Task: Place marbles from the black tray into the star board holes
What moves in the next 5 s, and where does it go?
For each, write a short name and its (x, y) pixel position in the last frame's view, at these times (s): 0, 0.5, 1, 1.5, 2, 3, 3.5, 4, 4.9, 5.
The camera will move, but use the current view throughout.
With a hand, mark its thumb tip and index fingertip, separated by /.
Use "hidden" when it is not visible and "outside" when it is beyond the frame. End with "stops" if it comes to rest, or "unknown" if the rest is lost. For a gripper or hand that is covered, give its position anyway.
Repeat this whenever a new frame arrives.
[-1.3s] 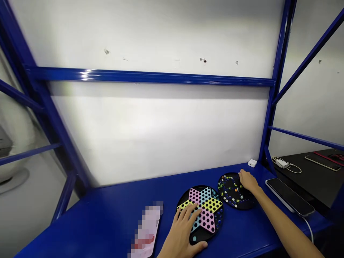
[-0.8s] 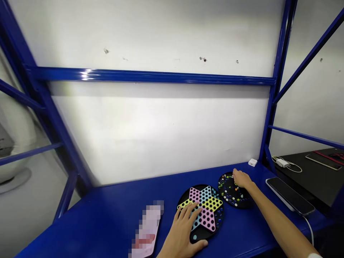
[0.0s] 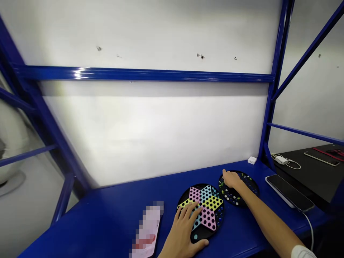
handful of red and orange marbles: hidden (243, 173) (239, 185) (224, 191) hidden hidden (200, 232) stops
left hand: (206, 243)/(205, 208) (206, 243)/(205, 208) (206, 243)/(205, 208) (206, 243)/(204, 208) (200, 241)/(203, 207) (196, 243)/(201, 208) (197, 243)/(201, 208) (198, 242)/(201, 208) (198, 237)/(202, 208) (199, 237)/(202, 209)
right hand: (224, 178)/(223, 176) (242, 165)/(242, 171) (240, 183)/(240, 185) (224, 192)/(224, 196) (196, 235)/(197, 226) (192, 233)/(191, 230) (205, 210)/(202, 208) (235, 186)/(232, 187) (231, 191)/(240, 198) (231, 190)/(240, 198)

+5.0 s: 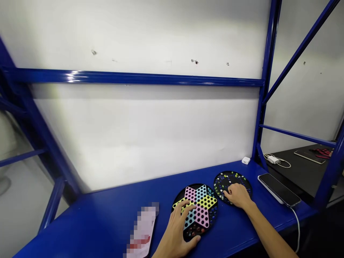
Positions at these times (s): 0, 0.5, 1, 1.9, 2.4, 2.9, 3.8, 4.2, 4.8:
handful of yellow marbles: hidden (243, 174) (240, 172) (236, 169) (230, 173) (223, 178) (219, 188) (197, 182) (193, 182)
right hand: (225, 189)/(233, 197) (242, 163)/(242, 171) (235, 174)/(236, 173) (235, 166)/(234, 171) (224, 173)/(224, 175) (221, 177)/(223, 182) (218, 189)/(219, 192) (196, 183)/(197, 185) (190, 185)/(192, 186)

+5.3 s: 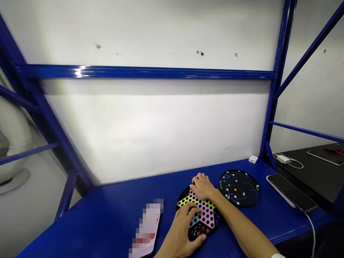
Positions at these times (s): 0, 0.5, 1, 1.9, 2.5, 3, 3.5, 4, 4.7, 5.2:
handful of white marbles: hidden hidden hidden hidden hidden (232, 192) (228, 189) (255, 187) (257, 185) (259, 184)
right hand: (191, 184)/(193, 185) (194, 195)/(197, 181) (234, 170)/(236, 169) (244, 183)/(238, 180) (237, 198)/(235, 200) (230, 185)/(233, 196) (229, 188)/(230, 193) (256, 186)/(256, 189) (260, 191)/(258, 191) (254, 182)/(258, 188)

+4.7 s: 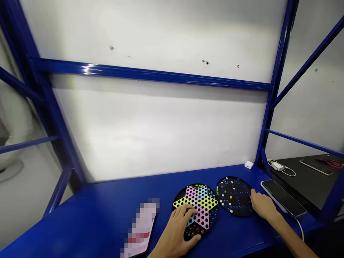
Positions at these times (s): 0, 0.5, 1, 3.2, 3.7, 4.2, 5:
handful of white marbles: (252, 191) (253, 190) (222, 179) (232, 173) (218, 182) (211, 177) hidden
left hand: (195, 237)/(198, 215) (195, 237)/(199, 215) (195, 239)/(198, 216) (195, 238)/(198, 216) (194, 238)/(198, 216) (195, 239)/(198, 216) (191, 218)/(193, 216)
right hand: (254, 197)/(252, 197) (248, 187)/(252, 193) (221, 177)/(223, 184) (230, 163)/(230, 172) (218, 180)/(219, 184) (209, 179)/(210, 180) (175, 196)/(176, 192)

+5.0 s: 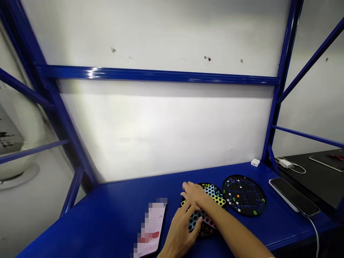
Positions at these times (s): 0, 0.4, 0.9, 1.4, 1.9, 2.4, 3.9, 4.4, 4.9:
handful of green marbles: hidden hidden hidden (230, 184) (245, 187) (261, 196) (255, 205) (254, 199) (259, 197)
left hand: (200, 217)/(202, 214) (200, 217)/(202, 216) (201, 218)/(202, 217) (201, 223)/(204, 218) stops
right hand: (182, 194)/(184, 190) (181, 195)/(181, 193) (184, 189)/(183, 182) (228, 188)/(229, 187) (241, 181)/(241, 184) (260, 195)/(263, 197) (252, 199)/(260, 210) (251, 197)/(256, 209) (253, 191)/(263, 204)

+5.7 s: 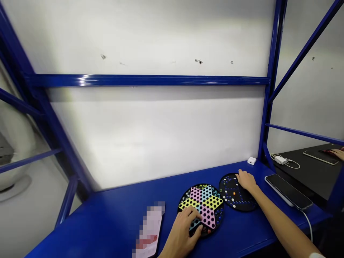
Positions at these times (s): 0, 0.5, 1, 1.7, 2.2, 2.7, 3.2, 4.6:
handful of green marbles: (238, 175) (222, 180) (219, 187) hidden hidden hidden (182, 219) (182, 219)
left hand: (199, 226)/(202, 221) (199, 226)/(202, 222) (195, 217)/(197, 213) (175, 219)/(178, 209) (176, 221)/(180, 211) (177, 220)/(181, 213) (179, 220)/(182, 213) (177, 222)/(182, 215)
right hand: (237, 173)/(239, 175) (222, 181)/(223, 181) (219, 188)/(220, 189) (176, 218)/(178, 217) (172, 223)/(172, 216) outside/(175, 222) (186, 232)/(184, 205) (201, 205)/(198, 200)

